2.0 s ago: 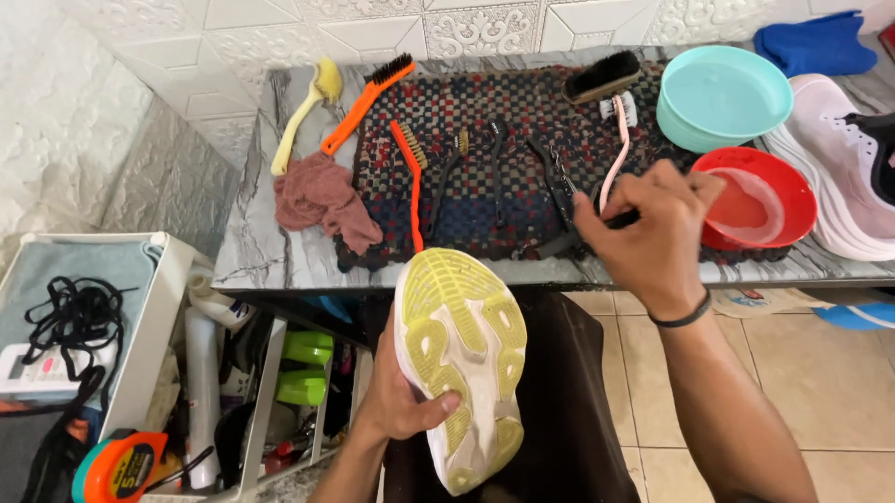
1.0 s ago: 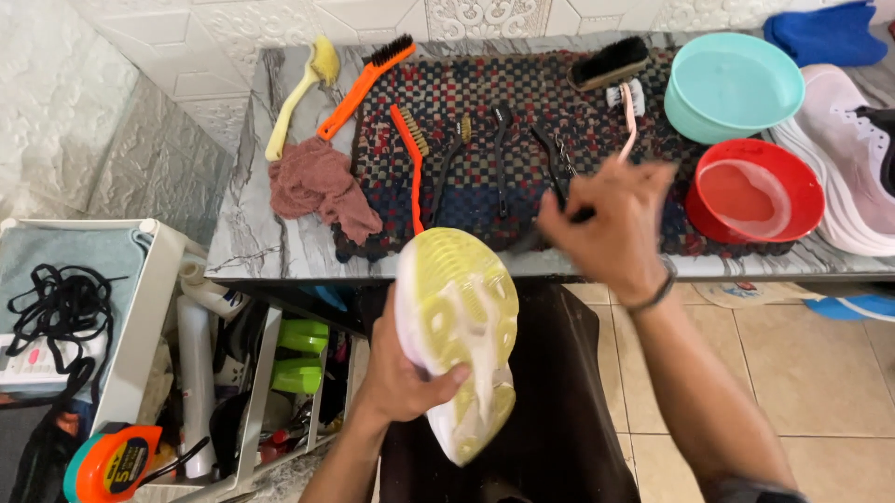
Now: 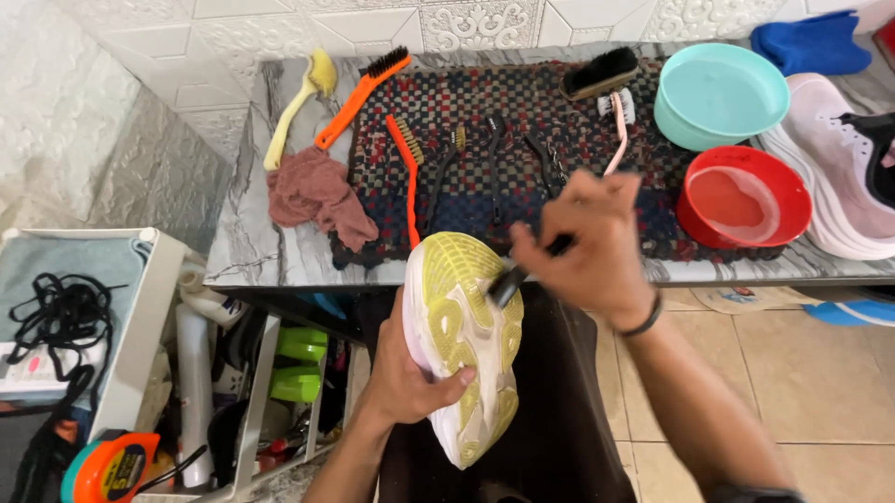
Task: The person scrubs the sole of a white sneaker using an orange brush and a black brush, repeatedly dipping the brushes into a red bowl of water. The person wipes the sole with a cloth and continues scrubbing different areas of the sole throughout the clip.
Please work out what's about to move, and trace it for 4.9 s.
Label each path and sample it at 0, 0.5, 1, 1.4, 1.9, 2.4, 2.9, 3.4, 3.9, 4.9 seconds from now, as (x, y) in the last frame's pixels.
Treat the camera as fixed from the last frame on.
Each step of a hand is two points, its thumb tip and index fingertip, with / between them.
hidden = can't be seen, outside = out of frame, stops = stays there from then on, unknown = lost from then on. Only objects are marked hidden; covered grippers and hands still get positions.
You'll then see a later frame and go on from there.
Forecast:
white sneaker with yellow sole: (464, 342) (469, 341) (471, 344) (471, 343) (465, 348) (461, 340) (484, 343) (510, 361) (500, 354) (482, 338)
black scrubbing brush: (558, 246) (567, 236) (577, 228) (568, 242) (793, 99) (805, 107) (792, 190) (640, 224) (597, 225) (583, 236)
left hand: (473, 367)/(441, 281) (479, 367)/(445, 282) (480, 370)/(450, 284) (479, 371)/(445, 281) (459, 378)/(430, 270) (458, 373)/(430, 286) (488, 374)/(458, 272) (510, 396)/(490, 285) (515, 374)/(485, 278) (497, 355)/(450, 273)
right hand: (515, 229)/(546, 250) (525, 219)/(556, 243) (536, 206)/(571, 236) (529, 216)/(561, 253) (801, 116)/(799, 95) (809, 114)/(802, 99) (801, 206)/(785, 186) (593, 200)/(632, 226) (555, 205)/(587, 234) (549, 209)/(573, 247)

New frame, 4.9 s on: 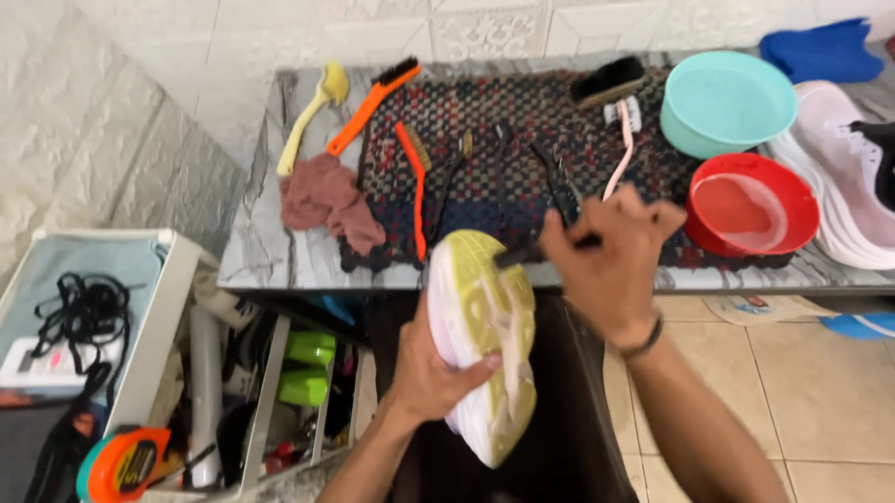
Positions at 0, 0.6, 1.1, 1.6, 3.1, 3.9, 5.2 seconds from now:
white sneaker with yellow sole: (482, 341) (485, 339) (467, 335) (472, 343) (466, 337) (496, 369) (497, 371)
black scrubbing brush: (583, 240) (566, 253) (588, 227) (566, 263) (813, 200) (583, 232) (563, 256)
left hand: (497, 358)/(452, 276) (499, 362)/(463, 285) (474, 360)/(435, 282) (472, 373)/(441, 292) (450, 346)/(447, 276) (481, 361)/(500, 281) (478, 367)/(495, 289)
right hand: (549, 214)/(573, 251) (533, 219)/(567, 266) (554, 202)/(581, 234) (532, 231)/(564, 270) (825, 208)/(804, 203) (543, 214)/(586, 235) (531, 239)/(549, 260)

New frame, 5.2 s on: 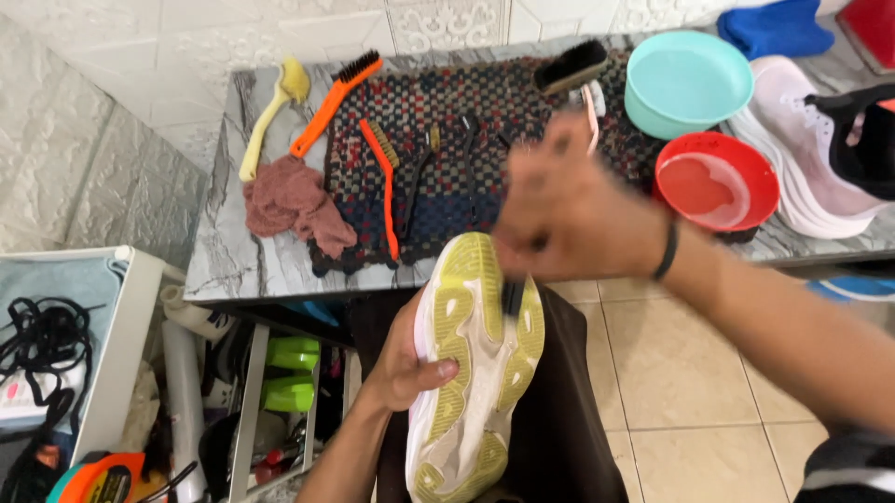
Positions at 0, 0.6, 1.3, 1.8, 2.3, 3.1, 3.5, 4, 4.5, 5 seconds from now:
white sneaker with yellow sole: (475, 366) (477, 368) (476, 374) (481, 356) (471, 351) (456, 351) (459, 343) (478, 385) (487, 405) (480, 376)
black scrubbing brush: (534, 246) (537, 265) (542, 271) (586, 264) (607, 245) (750, 176) (768, 191) (658, 264) (532, 292) (524, 222)
left hand: (456, 364)/(470, 283) (460, 367)/(478, 287) (469, 378)/(478, 294) (484, 373)/(463, 284) (471, 372)/(443, 286) (439, 375)/(430, 290) (454, 365)/(439, 280) (471, 406)/(461, 301) (480, 410)/(494, 315) (470, 372)/(489, 289)
right hand: (502, 231)/(521, 251) (504, 252)/(534, 266) (510, 273)/(529, 268) (555, 231)/(580, 268) (573, 212)/(596, 256) (748, 188)/(750, 175) (780, 201)/(756, 192) (676, 275)/(652, 255) (502, 249)/(541, 278) (490, 219)/(512, 245)

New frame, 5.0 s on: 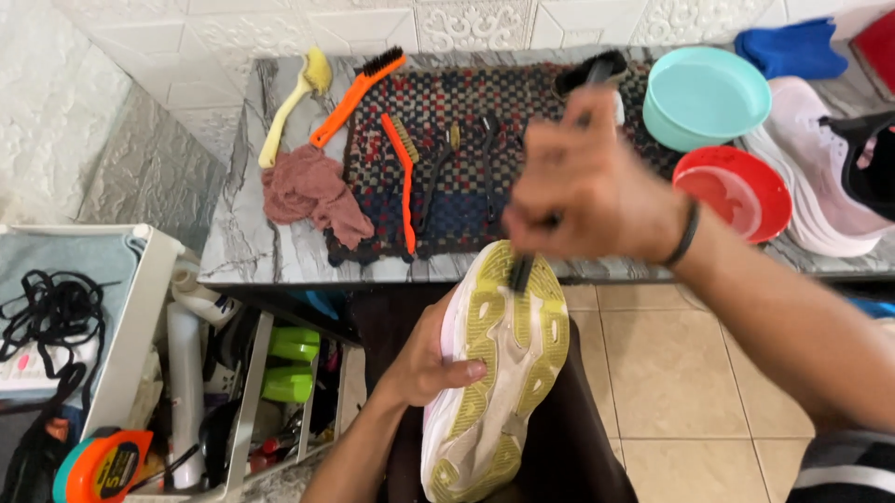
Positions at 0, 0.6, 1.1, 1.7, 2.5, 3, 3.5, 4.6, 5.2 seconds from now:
white sneaker with yellow sole: (495, 372) (473, 367) (477, 362) (488, 331) (477, 327) (464, 320) (471, 325) (477, 328) (462, 326)
black scrubbing brush: (547, 224) (495, 270) (506, 271) (542, 241) (570, 211) (587, 197) (606, 192) (529, 199) (497, 217)
left hand: (487, 367)/(506, 288) (463, 354)/(491, 285) (469, 349)/(497, 278) (497, 339)/(479, 265) (484, 336)/(459, 269) (464, 339)/(448, 274) (461, 353)/(457, 268) (477, 351)/(465, 269) (461, 354)/(448, 280)
right hand: (513, 219)/(533, 245) (486, 216)/(527, 231) (502, 214)/(539, 230) (512, 214)/(539, 238) (529, 186)/(557, 221) (554, 173)/(570, 202) (576, 167)/(604, 205) (492, 191)/(527, 219) (473, 195)/(505, 223)

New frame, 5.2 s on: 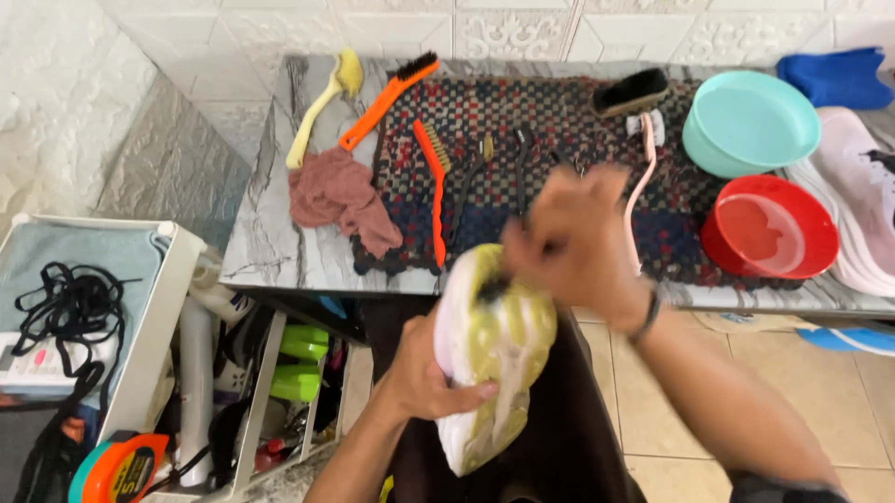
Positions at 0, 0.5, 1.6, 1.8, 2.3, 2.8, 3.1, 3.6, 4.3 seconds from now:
white sneaker with yellow sole: (494, 354) (428, 359) (379, 320) (382, 324) (407, 353) (384, 370) (389, 371) (423, 353) (435, 337)
black scrubbing brush: (547, 250) hidden (545, 204) (545, 204) (545, 204) (545, 204) (545, 204) (545, 204) (539, 181)
dusty pink cloth: (341, 197) (341, 197) (438, 271) (418, 259) (445, 259) (415, 230) (346, 179) (352, 194) (352, 194)
left hand: (493, 384)/(480, 304) (418, 388)/(409, 298) (397, 339)/(354, 279) (417, 346)/(365, 273) (422, 372)/(393, 294) (389, 404)/(361, 316) (377, 418)/(362, 319) (412, 398)/(393, 301) (441, 365)/(403, 286)
right hand: (514, 221)/(547, 253) (467, 157)/(475, 137) (461, 285)/(448, 286) (427, 323)/(419, 304) (443, 216)/(432, 216) (406, 161)/(391, 158) (369, 142)/(362, 121) (537, 164)/(522, 151) (539, 187)/(543, 175)

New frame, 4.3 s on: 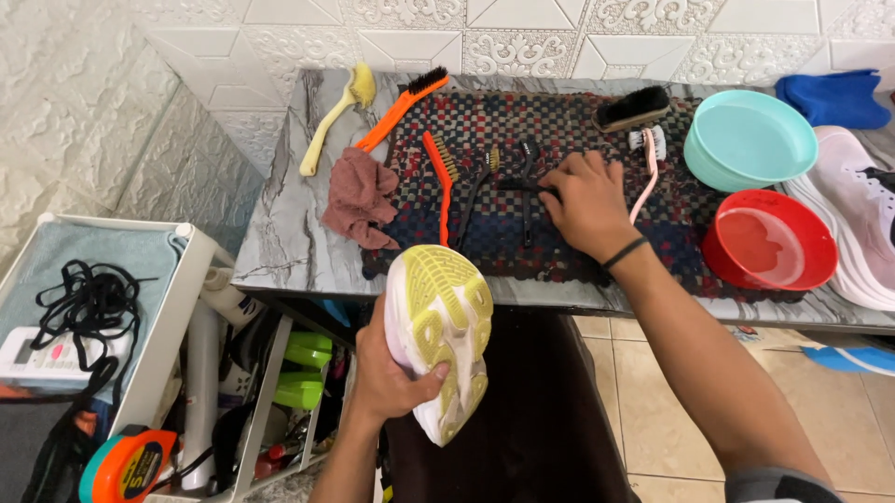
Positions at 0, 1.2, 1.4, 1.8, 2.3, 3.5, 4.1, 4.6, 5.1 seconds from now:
white sneaker with yellow sole: (439, 337) (476, 329) (501, 339) (510, 351) (498, 353) (492, 347) (490, 344) (496, 348) (486, 351)
black scrubbing brush: (543, 187) (844, 246) (718, 297) (642, 286) (647, 256) (621, 278) (609, 281) (620, 282) (792, 253)
left hand: (444, 364)/(409, 287) (481, 367)/(447, 288) (502, 385)/(470, 295) (517, 395)/(485, 304) (500, 399)/(471, 309) (498, 395)/(462, 316) (494, 387)/(463, 306) (500, 393)/(471, 317) (492, 397)/(456, 333)
right hand: (544, 195)/(547, 183) (842, 277)/(828, 238) (699, 309)/(692, 298) (576, 253)/(604, 295) (585, 231)/(611, 273) (558, 284)/(559, 279) (553, 284)/(547, 279) (560, 289)/(550, 286) (768, 251)/(764, 235)

